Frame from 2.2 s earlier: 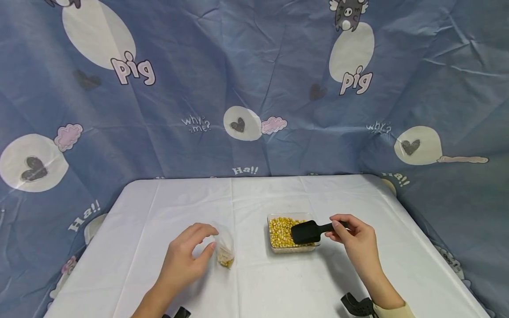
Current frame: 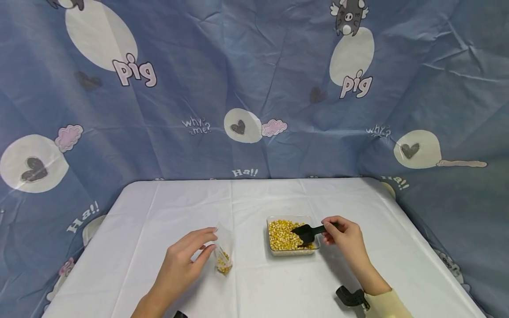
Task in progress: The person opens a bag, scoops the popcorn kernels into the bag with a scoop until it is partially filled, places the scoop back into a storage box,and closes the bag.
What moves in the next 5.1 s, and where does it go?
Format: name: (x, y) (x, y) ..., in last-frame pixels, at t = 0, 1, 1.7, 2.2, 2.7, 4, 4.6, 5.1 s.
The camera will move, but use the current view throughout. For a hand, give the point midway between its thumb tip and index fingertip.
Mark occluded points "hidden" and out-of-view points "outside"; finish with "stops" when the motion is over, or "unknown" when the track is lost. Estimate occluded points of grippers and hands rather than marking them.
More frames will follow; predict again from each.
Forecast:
black plastic scoop: (307, 233) (306, 233) (308, 228) (309, 227) (309, 226) (288, 228) (267, 230) (255, 233)
right hand: (318, 223) (319, 224) (323, 221) (326, 221) (327, 219) (307, 219) (287, 219) (275, 222)

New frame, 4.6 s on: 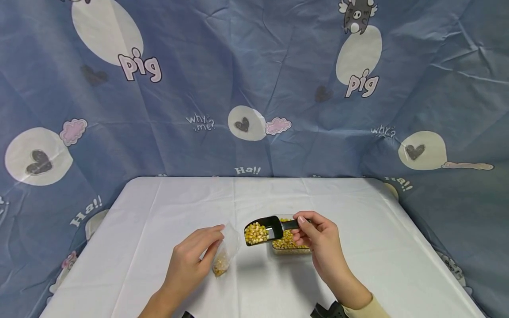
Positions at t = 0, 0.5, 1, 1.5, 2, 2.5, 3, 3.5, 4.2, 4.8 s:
black plastic scoop: (270, 229) (258, 231) (251, 234) (247, 235) (244, 236) stops
left hand: (216, 239) (220, 239) (217, 242) (217, 240) (219, 241) (218, 241) (222, 249) (221, 244) stops
right hand: (290, 218) (279, 220) (270, 222) (264, 222) (257, 225) stops

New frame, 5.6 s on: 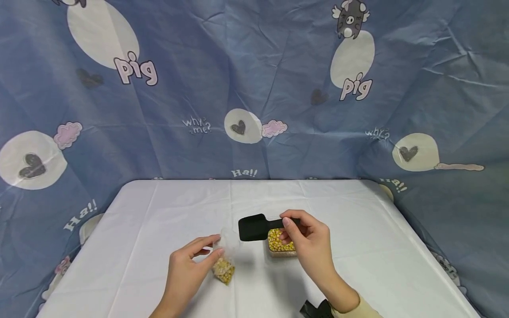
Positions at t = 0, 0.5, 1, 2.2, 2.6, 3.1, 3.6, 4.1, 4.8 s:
black plastic scoop: (257, 227) (293, 224) (293, 232) (306, 228) (314, 226) (314, 228) (311, 229) (306, 232) (301, 234)
right hand: (277, 220) (311, 216) (309, 223) (322, 221) (327, 219) (323, 222) (322, 223) (318, 225) (311, 230)

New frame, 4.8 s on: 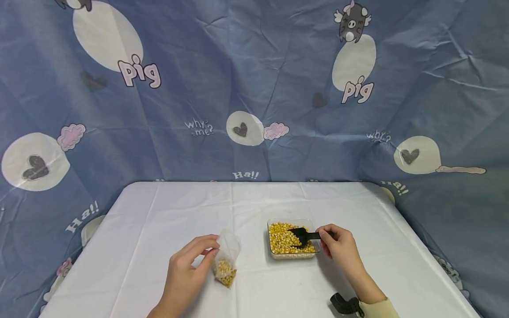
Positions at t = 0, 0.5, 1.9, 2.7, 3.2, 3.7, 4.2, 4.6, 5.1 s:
black plastic scoop: (303, 236) (302, 235) (303, 233) (302, 231) (302, 230) (301, 226) (292, 225) (281, 226) (267, 228)

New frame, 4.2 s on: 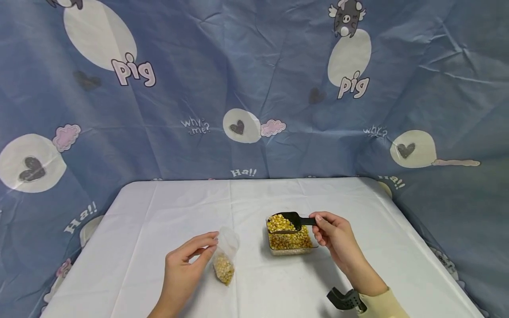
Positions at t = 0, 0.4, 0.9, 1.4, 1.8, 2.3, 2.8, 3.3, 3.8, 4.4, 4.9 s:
black plastic scoop: (290, 222) (279, 223) (265, 225) (252, 227) (246, 231) (243, 234) (241, 234) (239, 236) (237, 239) (239, 236) (251, 230)
right hand: (306, 217) (296, 215) (283, 216) (270, 217) (264, 219) (260, 220) (257, 221) (253, 223) (247, 228) (256, 224) (269, 219)

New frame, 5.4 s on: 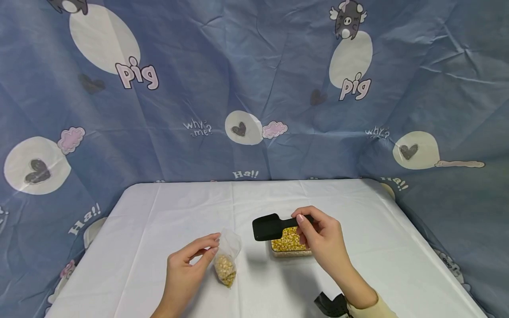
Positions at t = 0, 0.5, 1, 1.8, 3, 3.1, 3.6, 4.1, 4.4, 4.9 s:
black plastic scoop: (271, 226) (292, 226) (304, 227) (312, 228) (305, 232) (305, 232) (301, 233) (303, 231) (304, 230) (302, 227)
right hand: (290, 218) (307, 218) (315, 220) (314, 224) (317, 225) (316, 226) (312, 227) (314, 227) (317, 225) (316, 222)

